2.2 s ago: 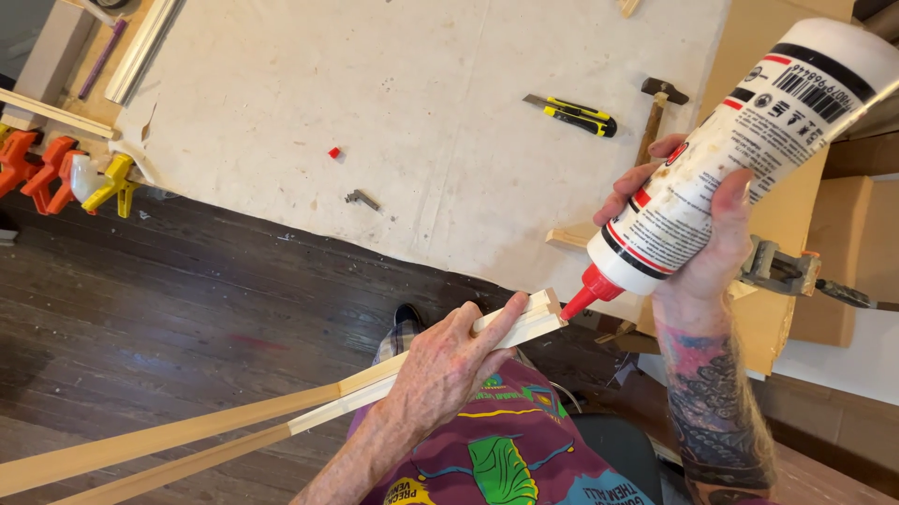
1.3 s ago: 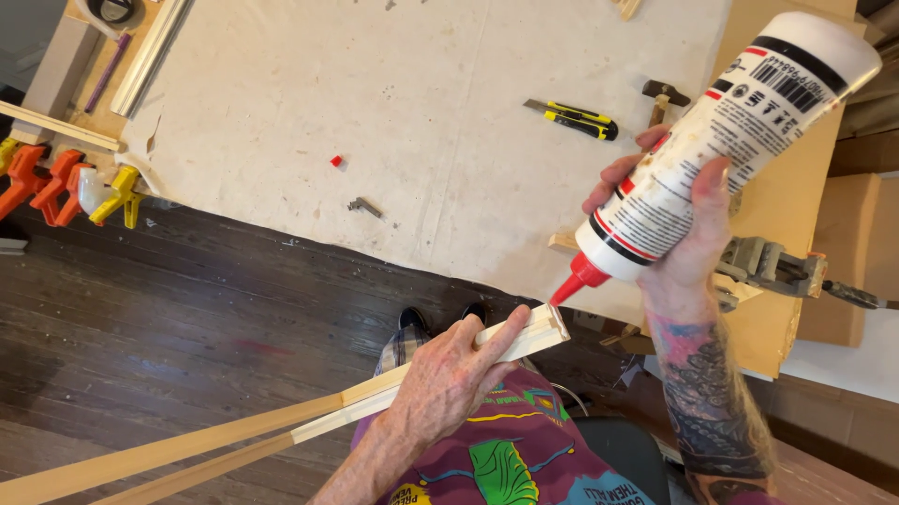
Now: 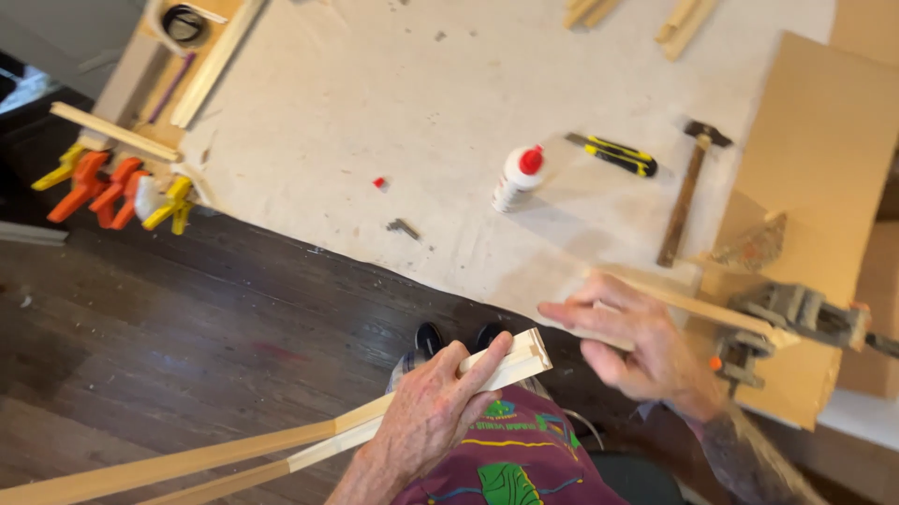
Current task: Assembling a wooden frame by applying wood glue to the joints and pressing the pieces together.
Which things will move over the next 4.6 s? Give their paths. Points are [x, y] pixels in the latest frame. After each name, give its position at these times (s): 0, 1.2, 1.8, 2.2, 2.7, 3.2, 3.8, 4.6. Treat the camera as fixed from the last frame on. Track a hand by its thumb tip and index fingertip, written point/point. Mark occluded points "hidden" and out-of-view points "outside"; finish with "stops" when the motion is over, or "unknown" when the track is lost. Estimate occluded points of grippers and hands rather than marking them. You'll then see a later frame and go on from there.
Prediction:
L-shaped wooden frame half: [337, 425] [374, 420] [375, 423] [371, 424] [369, 422] [367, 420] [366, 415] [349, 381]
L-shaped wooden frame half: [291, 464] [333, 447] [333, 452] [329, 453] [325, 453] [323, 451] [324, 444] [330, 421]
left hand: [493, 392]/[504, 337] [540, 422]/[558, 366] [539, 427]/[560, 371] [541, 419]/[559, 366] [536, 415]/[557, 362] [532, 414]/[551, 359] [534, 412]/[553, 358] [454, 323]/[443, 259]
right hand: [589, 328]/[543, 309] [682, 428]/[606, 381] [690, 400]/[619, 356] [728, 473]/[610, 391] [707, 503]/[601, 395] [768, 492]/[628, 391] [735, 437]/[611, 341] [515, 347]/[512, 342]

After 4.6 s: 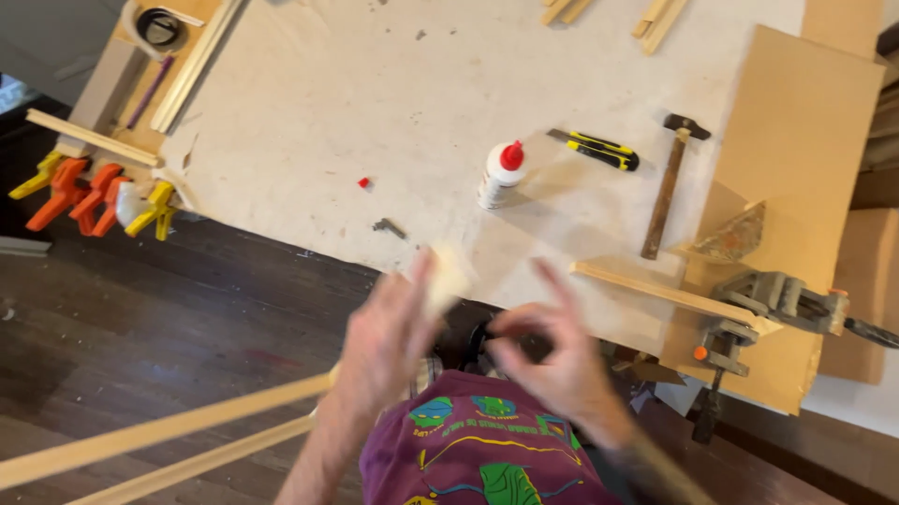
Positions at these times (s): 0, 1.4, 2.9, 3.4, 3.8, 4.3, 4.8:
white glue bottle with red nozzle: [501, 175] [501, 175] [507, 180] [725, 151] [717, 165] [724, 167] [729, 169]
L-shaped wooden frame half: [332, 380] [154, 388] [223, 416] [296, 370] [305, 367] [308, 372] [309, 375]
L-shaped wooden frame half: [312, 421] [463, 231] [482, 229] stops
left hand: [436, 319]/[423, 256] [278, 428]/[300, 401] [388, 307]/[384, 267] [468, 321]/[471, 278] [480, 329]/[484, 287] [484, 332]/[488, 290] [486, 334]/[490, 292]
right hand: [497, 341]/[494, 336] [411, 196]/[426, 138] [535, 162]/[504, 157] [722, 165]/[666, 140] [719, 170]/[674, 144] [723, 172]/[685, 144] [722, 174]/[694, 142]

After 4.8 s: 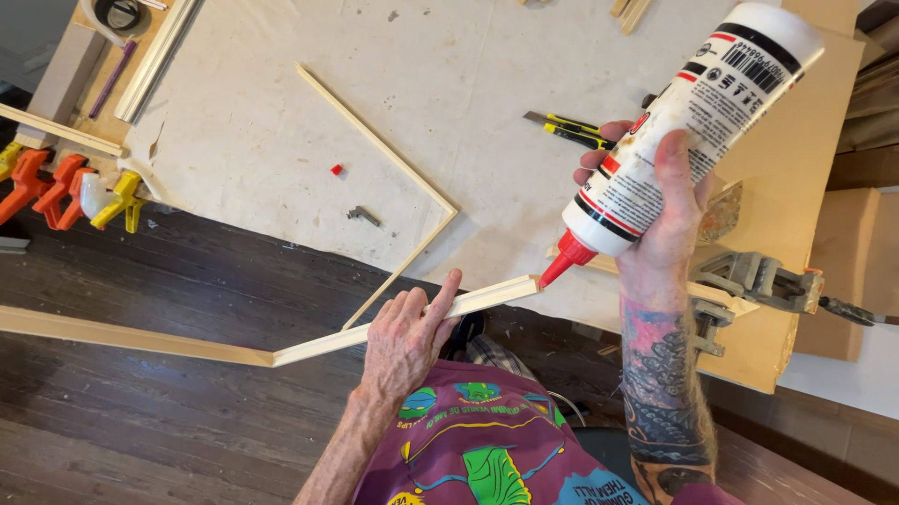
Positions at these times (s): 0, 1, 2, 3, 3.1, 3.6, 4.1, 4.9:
white glue bottle with red nozzle: [685, 135] [640, 82] [530, 159] stops
L-shaped wooden frame half: [274, 359] [270, 362] [252, 384] [259, 365] [260, 364] [261, 365] [260, 364] [252, 359]
left hand: [456, 315]/[460, 272] [451, 313]/[447, 274] [423, 315]/[413, 277] [445, 318]/[439, 276] [447, 320]/[442, 276] [448, 323]/[442, 278] [446, 323]/[441, 280] [440, 325]/[436, 282]
right hand: [680, 141]/[656, 111] [619, 80]/[614, 60] [518, 222]/[488, 201] [577, 312]/[541, 270] [577, 323]/[535, 284] [600, 323]/[538, 275] [601, 347]/[540, 288] [603, 366]/[531, 298]

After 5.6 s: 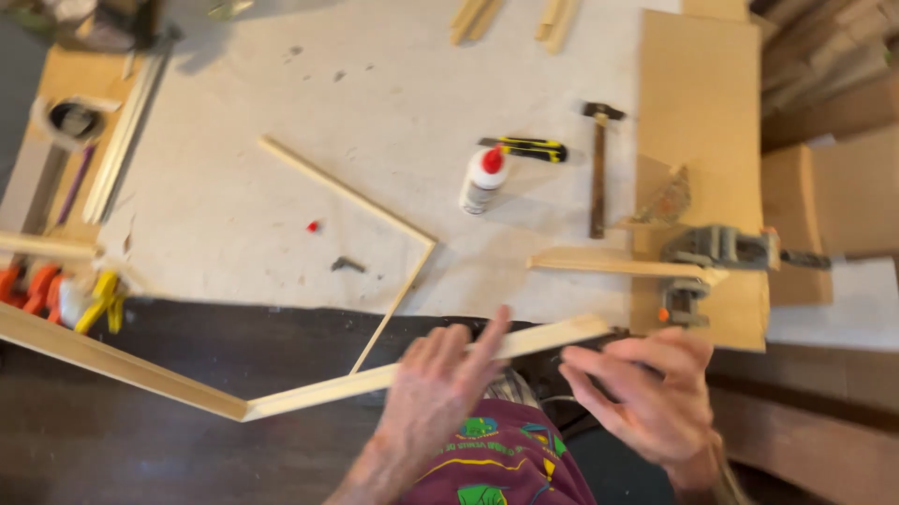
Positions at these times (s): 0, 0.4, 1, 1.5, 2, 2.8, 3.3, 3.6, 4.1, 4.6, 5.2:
L-shaped wooden frame half: [247, 410] [448, 314] [497, 243] [491, 255] [511, 256] [504, 248] stops
L-shaped wooden frame half: [433, 243] [433, 243] [433, 243] [433, 243] [433, 243] [433, 243] [433, 243] [432, 243] [454, 230] [396, 253] [317, 385]
yellow and black utility knife: [527, 149] [527, 149] [527, 149] [527, 149] [522, 151] [438, 104] [459, 132] stops
left hand: [506, 364]/[505, 312] [742, 352]/[717, 338] [608, 264]/[618, 260] [601, 259]/[606, 252] [526, 168]/[541, 148] [476, 101]/[476, 106] [570, 98]/[571, 107] [353, 333]/[352, 333] [377, 367]/[366, 368] [310, 406]/[287, 401] [417, 365]/[430, 338]
right hand: [568, 365]/[571, 355] [782, 361]/[785, 343] [702, 263]/[713, 230] [688, 263]/[686, 230] [687, 271]/[675, 234] [700, 273]/[727, 224] [605, 257]/[601, 227] [446, 255]/[441, 217] [398, 217]/[389, 171] [353, 215]/[377, 154] [482, 219]/[424, 212]

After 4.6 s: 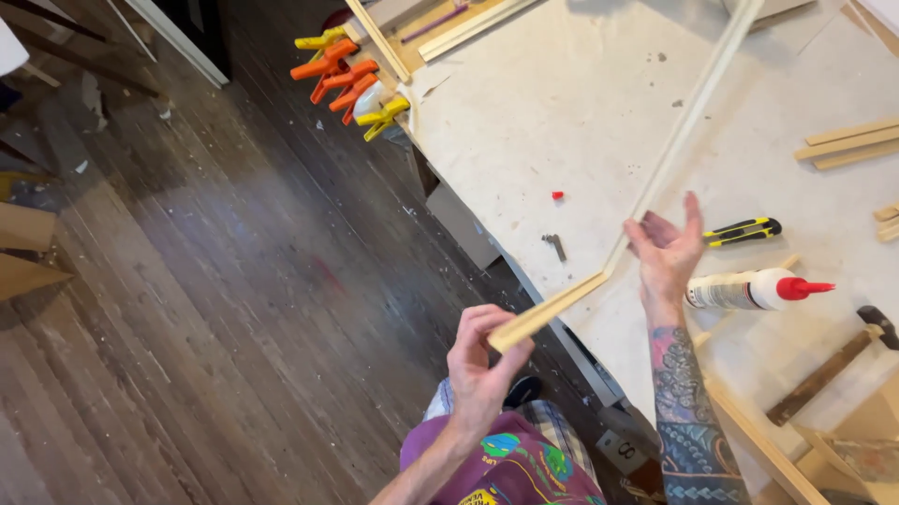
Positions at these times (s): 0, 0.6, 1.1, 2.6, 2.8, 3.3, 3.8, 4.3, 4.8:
white glue bottle with red nozzle: [751, 290] [751, 290] [798, 308] outside outside outside outside [714, 205] [646, 149]
L-shaped wooden frame half: [607, 275] [474, 313] [432, 324] [440, 335] [440, 335] [439, 331] [442, 330] [406, 342] [374, 357]
left hand: [527, 341]/[516, 322] [602, 386]/[642, 380] [610, 385]/[619, 351] [656, 399]/[679, 372] [653, 396]/[676, 371] [647, 394]/[671, 368] [653, 392]/[671, 365] [591, 365]/[606, 330] [551, 335]/[550, 306]
right hand: [628, 224]/[692, 197] [695, 315]/[652, 265] [885, 309]/[818, 277] outside outside outside outside [691, 199]/[724, 163] [654, 174]/[617, 159]

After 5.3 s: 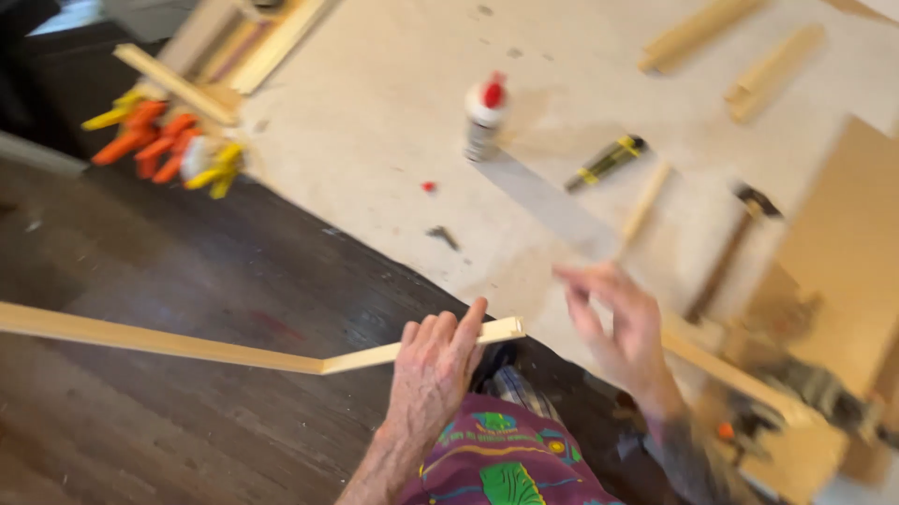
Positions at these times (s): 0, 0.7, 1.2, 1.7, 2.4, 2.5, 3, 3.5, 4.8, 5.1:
L-shaped wooden frame half: [322, 366] [443, 385] [455, 399] [462, 407] [455, 412] [451, 418] [432, 439] [440, 434] [453, 431] [462, 430]
left hand: [483, 333]/[478, 302] [611, 395]/[620, 363] [616, 403]/[640, 373] [632, 408]/[649, 379] [622, 410]/[648, 383] [632, 410]/[644, 382] [620, 398]/[635, 371] [626, 408]/[642, 377] [636, 420]/[648, 384] [638, 426]/[649, 387]
right hand: [572, 291]/[556, 277] [723, 465]/[685, 410] [780, 493]/[720, 412] outside/[718, 446] outside/[718, 443] outside/[725, 444] outside/[705, 441] outside/[705, 427] outside/[731, 432] outside/[718, 432]

